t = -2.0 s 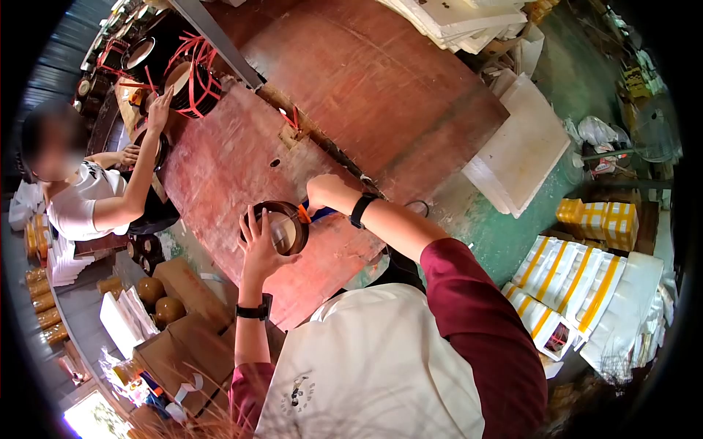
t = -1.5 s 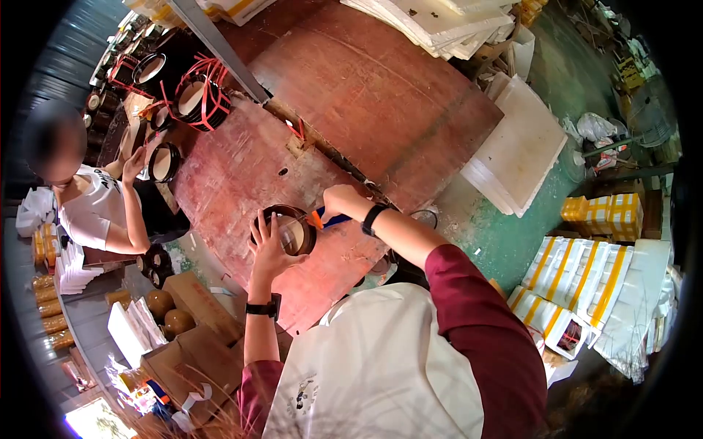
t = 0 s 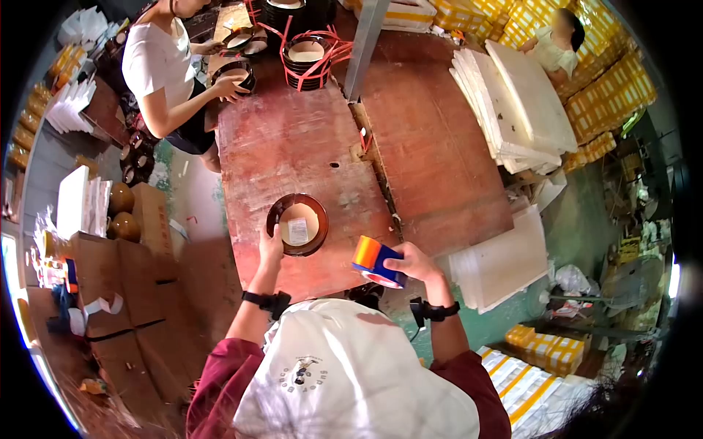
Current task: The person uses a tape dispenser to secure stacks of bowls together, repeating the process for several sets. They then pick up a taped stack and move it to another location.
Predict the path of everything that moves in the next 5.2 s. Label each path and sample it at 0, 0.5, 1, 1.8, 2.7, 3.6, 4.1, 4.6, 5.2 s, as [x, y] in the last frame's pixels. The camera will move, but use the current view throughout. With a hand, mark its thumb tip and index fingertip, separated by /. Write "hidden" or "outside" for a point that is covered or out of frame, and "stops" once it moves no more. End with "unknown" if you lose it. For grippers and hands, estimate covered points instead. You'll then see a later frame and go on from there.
orange and blue tape dispenser: [379, 261] [308, 248] [293, 244] [345, 175] [378, 180] [416, 194] [411, 224] [403, 228] [384, 237]
stack of brown glazed bowls: [297, 224] [295, 223] [295, 223] [295, 223] [295, 223] [291, 222] [298, 221] [296, 215] [301, 195]
left hand: [276, 225]/[267, 219] [261, 230]/[287, 242] [263, 239]/[264, 242] [241, 228]/[240, 230] [273, 226]/[260, 227] [295, 231]/[266, 204] [316, 237]/[278, 204] [317, 241]/[319, 213] [319, 196]/[322, 176]
right hand: [385, 265]/[380, 266] [312, 254]/[319, 251] [293, 249]/[305, 247] [342, 172]/[365, 176] [372, 168]/[394, 181] [414, 191]/[426, 198] [410, 221]/[417, 229] [401, 220]/[407, 232] [392, 219]/[382, 231]

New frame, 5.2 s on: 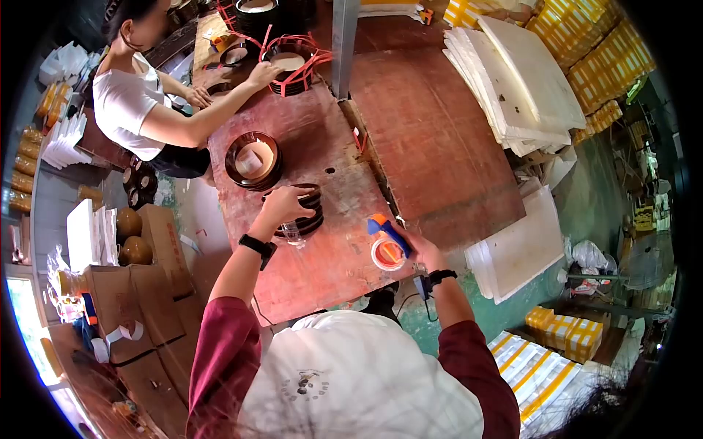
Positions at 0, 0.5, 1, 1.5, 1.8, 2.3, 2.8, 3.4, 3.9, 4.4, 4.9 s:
orange and blue tape dispenser: [388, 243] [349, 256] [358, 237] [345, 246] [357, 268] [349, 269] [354, 292] [323, 284] [330, 283] [295, 270] [336, 282]
stack of brown glazed bowls: [294, 212] [299, 208] [298, 208] [291, 218] [293, 221] [300, 231] [298, 229] [297, 232] [294, 231] [287, 232] [288, 232]
left hand: [312, 214]/[313, 191] [312, 187]/[303, 182] [300, 181]/[286, 190] [280, 193]/[271, 200] [270, 194]/[269, 206] [318, 240]/[324, 212] [310, 211]/[297, 200] [307, 209]/[294, 203] [301, 208]/[289, 200] [290, 206]/[276, 200] [291, 205]/[278, 202]
right hand: [394, 224]/[386, 236] [360, 243]/[355, 253] [365, 221]/[359, 232] [352, 226]/[339, 235] [365, 248]/[353, 256] [356, 255]/[348, 264] [359, 270]/[348, 281] [310, 267]/[307, 277] [318, 285]/[335, 285] [283, 272]/[302, 256] [329, 282]/[347, 279]

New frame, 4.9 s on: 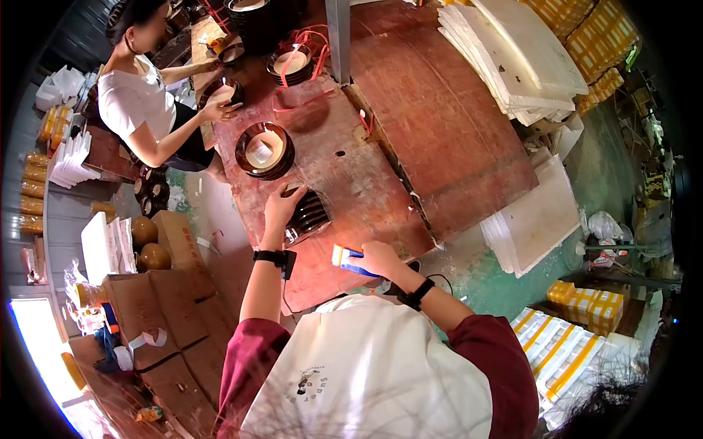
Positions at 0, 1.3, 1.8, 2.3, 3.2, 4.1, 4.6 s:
orange and blue tape dispenser: [356, 261] [347, 257] [375, 230] [389, 223] stops
stack of brown glazed bowls: [303, 214] [302, 215] [284, 217] [279, 222] [305, 236] [332, 248] [333, 247]
left hand: [304, 188]/[291, 187] [297, 185]/[288, 183] [250, 200]/[271, 199] [245, 206]/[259, 218] [270, 230]/[287, 224] [323, 235]/[315, 224] [305, 224]/[317, 223]
right hand: [348, 262]/[366, 258] [342, 265]/[358, 256] [372, 244]/[388, 234] [385, 236]/[395, 223] [309, 206]/[321, 207] [348, 240]/[357, 228] [368, 244]/[362, 245]

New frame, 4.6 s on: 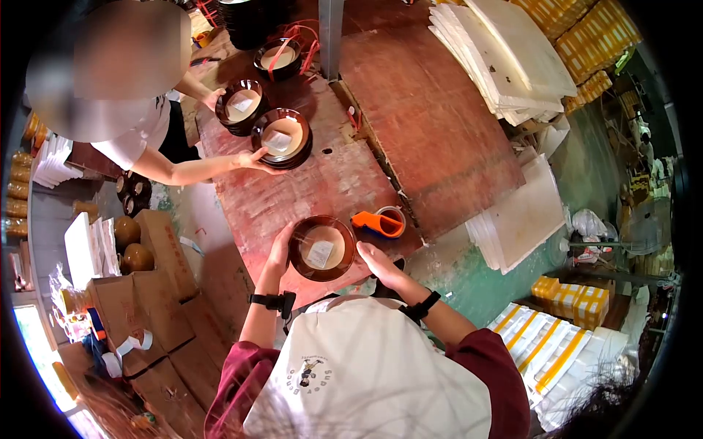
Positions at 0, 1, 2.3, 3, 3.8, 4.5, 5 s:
stack of brown glazed bowls: [322, 247] [436, 191] [513, 152] [519, 157] [516, 150] [529, 168] [528, 167]
left hand: [293, 224]/[306, 222] [426, 167]/[433, 168] [505, 130]/[498, 137] [512, 136]/[503, 143] [507, 144]/[498, 144] [528, 168]/[511, 167] [527, 170]/[518, 173]
right hand: [357, 244]/[351, 244] [476, 172]/[457, 169] [532, 146]/[521, 147] [537, 151]/[527, 151] [536, 146]/[526, 147] [545, 161]/[538, 159] [546, 160]/[537, 158]

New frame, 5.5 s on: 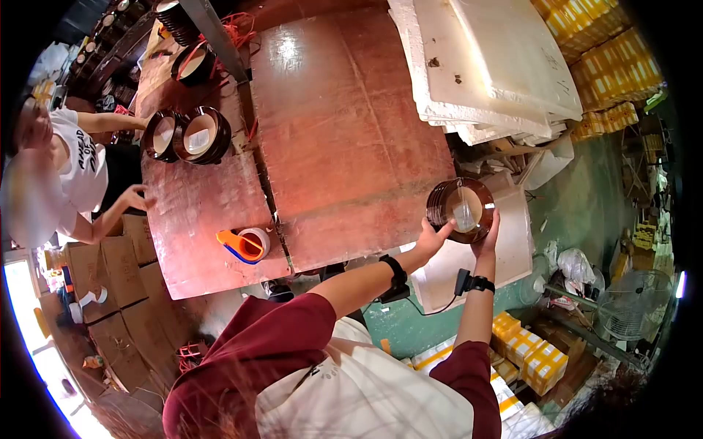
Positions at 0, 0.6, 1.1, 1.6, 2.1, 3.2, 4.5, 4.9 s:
stack of brown glazed bowls: [202, 135] [202, 135] [202, 135] [202, 135] [202, 135] [200, 135] [179, 246] [179, 247]
left hand: [454, 222]/[433, 220] [367, 241]/[373, 244] [219, 285]/[227, 283] [205, 292]/[213, 289] [191, 297]/[198, 296] [175, 143]/[192, 142] [169, 259]/[178, 249] [173, 292]/[183, 286]
right hand: [500, 209]/[479, 201] [504, 216]/[482, 205] [496, 217]/[481, 204] [500, 225]/[481, 211] [252, 285]/[254, 283] [208, 117]/[216, 121] [186, 232]/[198, 230] [342, 307]/[344, 306]

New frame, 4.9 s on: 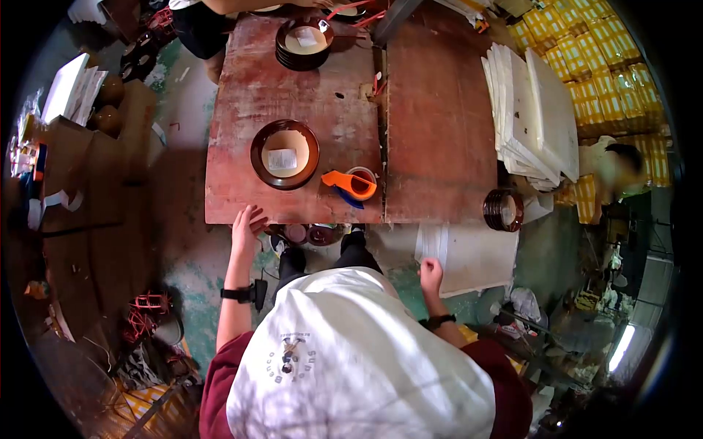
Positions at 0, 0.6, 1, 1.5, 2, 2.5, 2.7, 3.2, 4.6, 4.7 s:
orange and blue tape dispenser: [350, 184] [350, 184] [350, 184] [350, 184] [350, 184] [350, 184] [348, 182] [347, 178] [363, 248] [367, 251]
left hand: [249, 207]/[257, 204] [247, 263]/[252, 261] [279, 315]/[284, 311] [290, 296]/[295, 294] [283, 294]/[287, 294] [302, 274]/[305, 272] [307, 264]/[309, 263] [300, 272]/[302, 269] [354, 252]/[356, 247] [351, 246]/[355, 243]
right hand: [423, 260]/[423, 260] [384, 248]/[385, 247] [406, 264]/[406, 266] [399, 281]/[399, 279] [389, 289]/[390, 288] [381, 232]/[384, 225] [350, 211]/[364, 195] [351, 197]/[357, 189] [410, 274]/[407, 251] [416, 280]/[412, 255]

